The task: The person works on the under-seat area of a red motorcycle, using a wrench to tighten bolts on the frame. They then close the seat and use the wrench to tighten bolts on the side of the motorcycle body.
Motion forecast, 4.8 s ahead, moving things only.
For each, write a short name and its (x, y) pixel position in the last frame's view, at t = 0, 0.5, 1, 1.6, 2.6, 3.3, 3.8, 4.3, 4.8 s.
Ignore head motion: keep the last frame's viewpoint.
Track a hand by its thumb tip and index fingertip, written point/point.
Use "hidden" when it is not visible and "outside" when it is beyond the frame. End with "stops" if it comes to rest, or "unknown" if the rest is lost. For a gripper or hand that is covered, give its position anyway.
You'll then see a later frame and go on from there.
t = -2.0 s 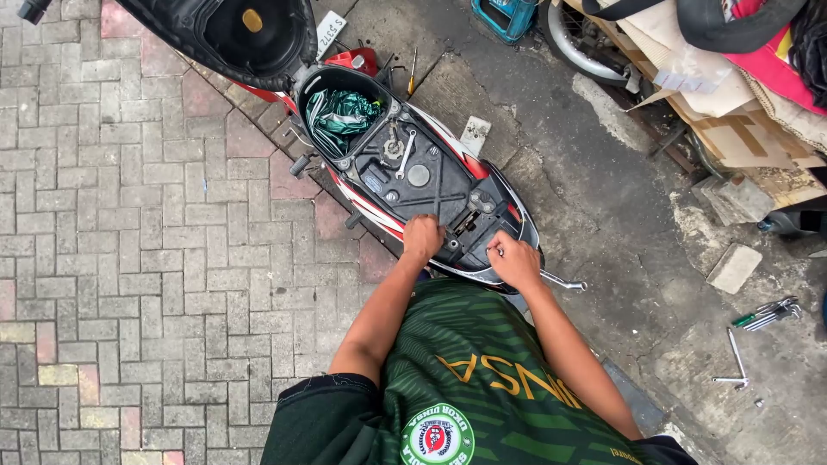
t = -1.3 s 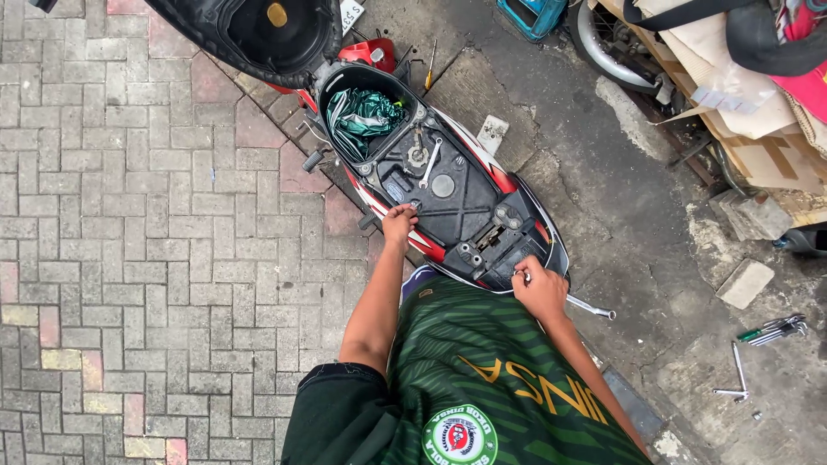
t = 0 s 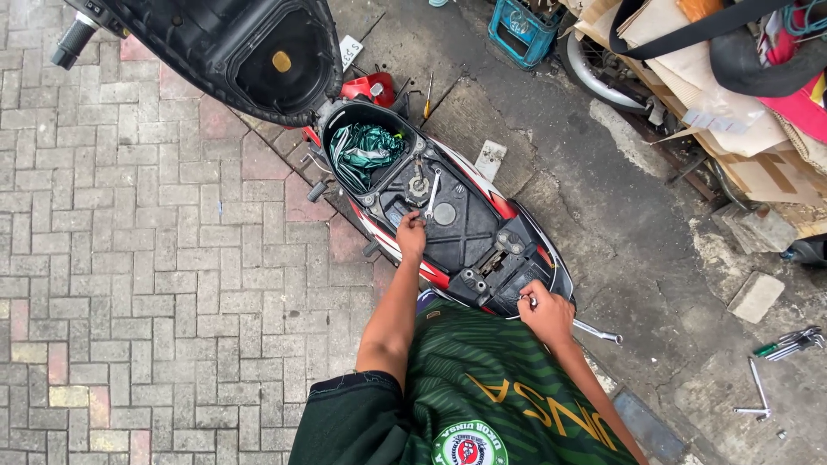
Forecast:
long silver offset ring wrench: (578, 324) (581, 328) (548, 310) (545, 315) (554, 336) (567, 329) (578, 294) (560, 256) (548, 224)
left hand: (417, 221)/(420, 212) (466, 290)/(473, 283) (522, 295)/(527, 293) (516, 287)/(522, 303) (531, 310)/(524, 315) (538, 314)/(537, 324) (539, 305)/(535, 313) (536, 306)/(536, 310) (524, 296)/(528, 305)
right hand: (524, 300)/(525, 296) (529, 299)/(527, 295) (535, 303)/(531, 287) (550, 333)/(542, 303) (572, 347)/(572, 356) (585, 331)/(590, 342) (598, 302)/(598, 313) (576, 263)/(577, 279) (559, 222)/(571, 232)

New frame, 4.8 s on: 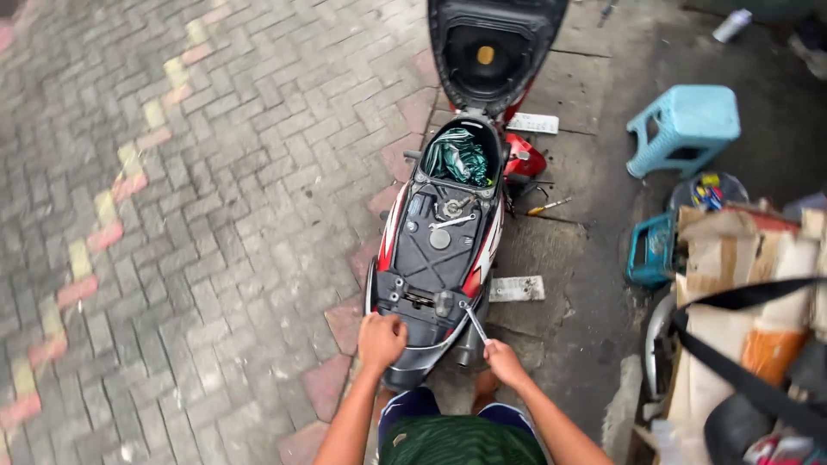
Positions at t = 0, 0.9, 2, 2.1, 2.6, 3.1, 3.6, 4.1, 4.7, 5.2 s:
long silver offset ring wrench: (481, 331) (479, 312) (462, 323) (462, 321) (465, 307) (455, 264) (415, 267) (409, 269) (472, 319) (482, 335)
left hand: (403, 325)/(397, 334) (423, 338)/(419, 339) (420, 341)/(414, 342) (421, 342)/(414, 342) (423, 340)/(415, 340) (423, 341)/(414, 340) (423, 341)/(413, 340) (423, 342)/(413, 342) (422, 337)/(405, 332) (421, 336)/(406, 331)
right hand: (487, 339)/(485, 356) (492, 320)/(492, 334) (474, 326)/(481, 341) (476, 324)/(483, 338) (476, 303)/(483, 314) (433, 320)/(435, 307) (442, 313)/(434, 314) (438, 313)/(431, 313) (440, 318)/(446, 311) (437, 316)/(441, 309)

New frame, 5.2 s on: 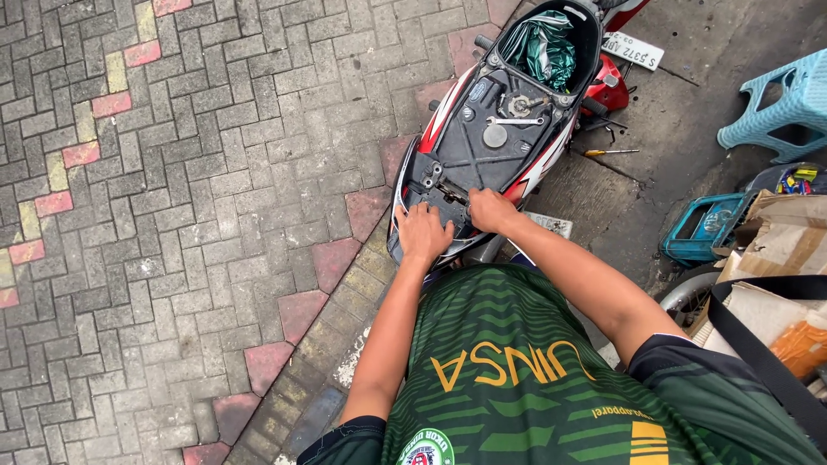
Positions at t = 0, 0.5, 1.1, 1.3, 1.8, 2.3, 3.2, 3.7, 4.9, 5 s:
long silver offset ring wrench: (512, 242) (501, 156) (541, 169) (552, 224) (549, 239) (552, 235) stops
left hand: (450, 223)/(435, 215) (450, 223)/(436, 214) (450, 224)/(436, 212) (463, 212)/(461, 206) (470, 210)/(471, 211) (475, 207)/(467, 203) (473, 210)/(473, 207) (475, 209)/(473, 207) (475, 202)/(472, 209) (474, 200)/(471, 209)
right hand: (471, 210)/(478, 205) (474, 208)/(469, 208) (490, 193)/(490, 191) (512, 210)/(513, 203) (509, 224)/(512, 217) stops

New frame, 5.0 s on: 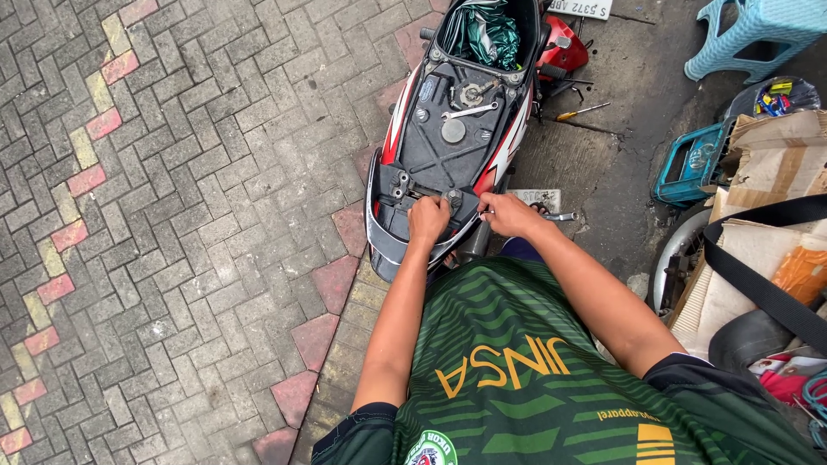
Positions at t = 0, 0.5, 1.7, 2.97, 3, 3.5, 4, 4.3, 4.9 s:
right hand: (483, 218)/(481, 211) (483, 218)/(482, 212) (484, 218)/(481, 211) (483, 217)/(481, 210) (483, 217)/(480, 210) (482, 218)/(480, 210) (482, 217)/(482, 210) (489, 218)/(490, 210) (504, 192)/(504, 185)

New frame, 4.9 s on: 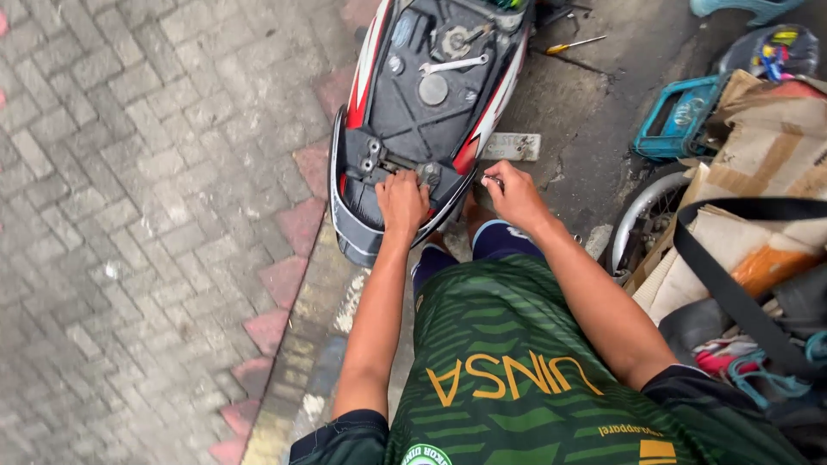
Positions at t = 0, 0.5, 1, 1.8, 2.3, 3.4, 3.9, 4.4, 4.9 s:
long silver offset ring wrench: (527, 204) (497, 156) (473, 159) (463, 159) (459, 160) (468, 168) (470, 168) stops
left hand: (426, 189)/(417, 186) (433, 196)/(418, 187) (383, 204)/(361, 194) (385, 202)/(369, 195) (385, 202)/(370, 195) (424, 225)/(439, 215) (427, 256)/(450, 246) (374, 225)/(381, 212) (453, 262)/(453, 256)
right hand: (487, 183)/(488, 174) (438, 178)/(438, 168) (422, 189)/(424, 177) (421, 187)/(421, 182) (421, 189)/(424, 182) stops

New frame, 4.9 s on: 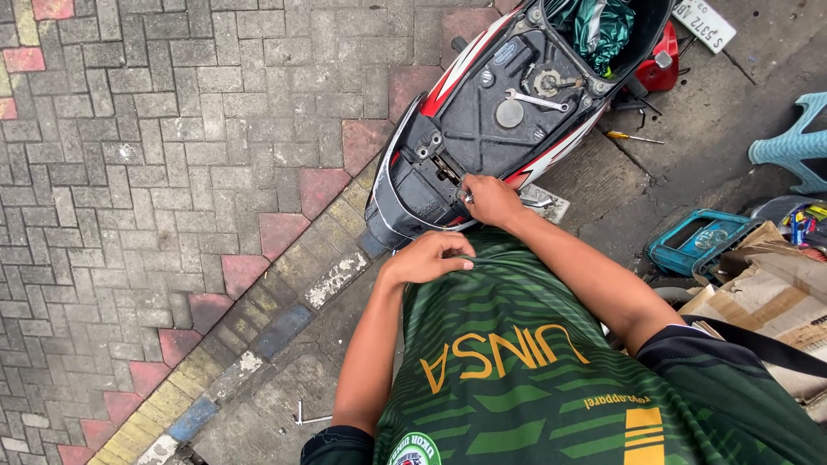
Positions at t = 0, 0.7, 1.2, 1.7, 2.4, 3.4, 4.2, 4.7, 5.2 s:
left hand: (472, 267)/(473, 262) (478, 264)/(479, 255) (440, 211)/(441, 207) (406, 187)/(406, 186) (405, 180)/(405, 181) (405, 178)/(406, 180) (465, 224)/(470, 216) (415, 188)/(419, 186) (413, 190)/(417, 189)

